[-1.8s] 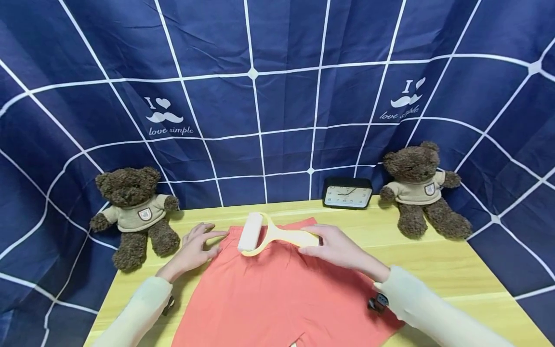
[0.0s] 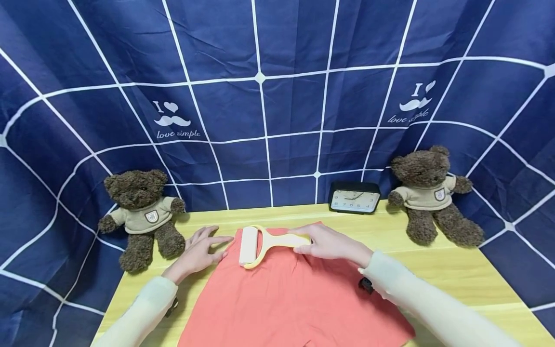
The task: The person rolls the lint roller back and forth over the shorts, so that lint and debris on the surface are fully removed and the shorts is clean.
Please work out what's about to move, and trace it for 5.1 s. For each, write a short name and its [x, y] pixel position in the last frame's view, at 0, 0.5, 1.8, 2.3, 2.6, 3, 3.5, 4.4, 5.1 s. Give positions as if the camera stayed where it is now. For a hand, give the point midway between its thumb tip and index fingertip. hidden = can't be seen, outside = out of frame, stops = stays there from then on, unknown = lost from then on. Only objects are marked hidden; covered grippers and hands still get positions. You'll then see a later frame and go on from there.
yellow lint roller: [271, 240] [280, 238] [293, 236] [315, 235] [325, 234] [337, 232] [349, 232] [379, 227] [323, 260]
left hand: [236, 246] [240, 247] [242, 251] [243, 252] [245, 252] [244, 251] [242, 252] [236, 259] [214, 298]
right hand: [298, 244] [305, 239] [317, 238] [340, 236] [351, 235] [363, 232] [376, 231] [415, 232] [354, 267]

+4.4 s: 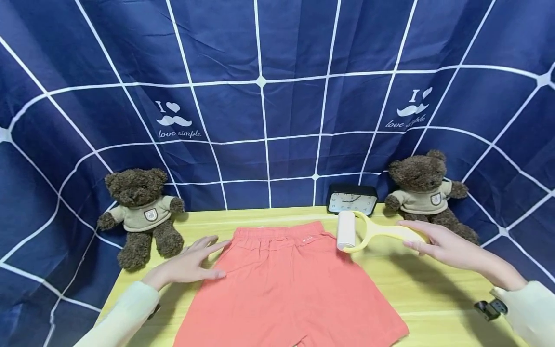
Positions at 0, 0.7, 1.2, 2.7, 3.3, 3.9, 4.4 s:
yellow lint roller: [376, 229] [320, 260] [261, 278] [227, 291] [241, 290] [261, 286] [286, 284]
left hand: [233, 259] [211, 297] stops
right hand: [411, 235] [350, 268] [291, 283] [253, 296] [265, 297] [287, 289] [314, 284]

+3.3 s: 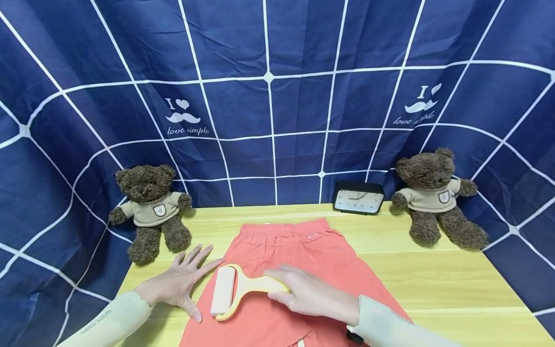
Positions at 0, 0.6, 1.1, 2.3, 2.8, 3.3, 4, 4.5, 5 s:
yellow lint roller: [248, 284] [268, 281] [293, 279] [347, 273] [370, 269] [397, 269] [429, 263] [380, 287] [276, 311]
left hand: [219, 292] [219, 291] [219, 291] [220, 291] [221, 292] [220, 292] [218, 292] [203, 320] [202, 328]
right hand: [272, 292] [294, 284] [320, 281] [374, 274] [399, 269] [427, 269] [461, 268] [414, 293] [306, 322]

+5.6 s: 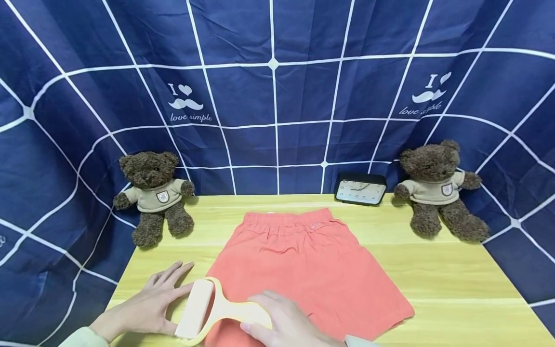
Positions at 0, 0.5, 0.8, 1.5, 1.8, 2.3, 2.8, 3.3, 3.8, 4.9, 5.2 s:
yellow lint roller: [224, 309] [219, 313] [219, 316] [226, 316] [229, 316] [231, 317] [235, 317] [251, 318] [272, 319] [328, 314] [337, 313]
right hand: [251, 321] [245, 324] [245, 326] [250, 333] [253, 333] [258, 335] [262, 334] [277, 326] [300, 325] [357, 321] [366, 316]

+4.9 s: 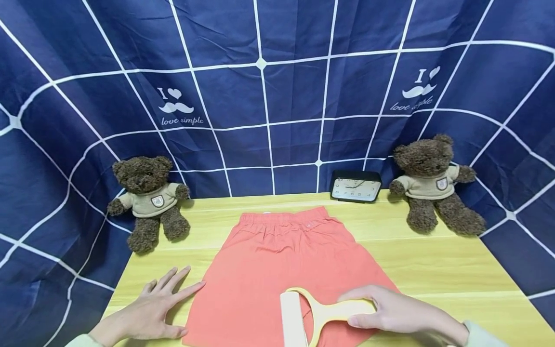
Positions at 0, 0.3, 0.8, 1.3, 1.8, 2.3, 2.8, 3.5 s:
yellow lint roller: [323, 313] [332, 312] [347, 308] [361, 304] stops
left hand: [205, 307] [204, 307] [205, 307] [206, 306] [205, 307] [237, 306] [295, 307] [326, 320]
right hand: [353, 319] [362, 314] [377, 308] [390, 300] [401, 300] stops

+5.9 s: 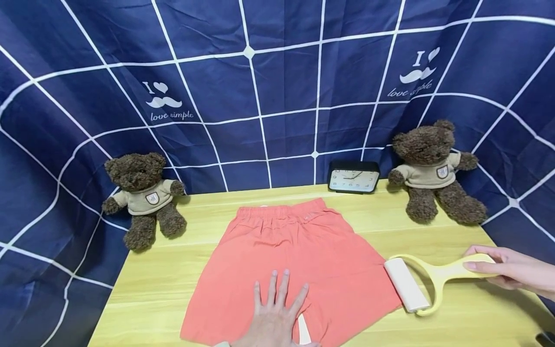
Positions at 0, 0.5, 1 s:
yellow lint roller: hidden [460, 274] [445, 247]

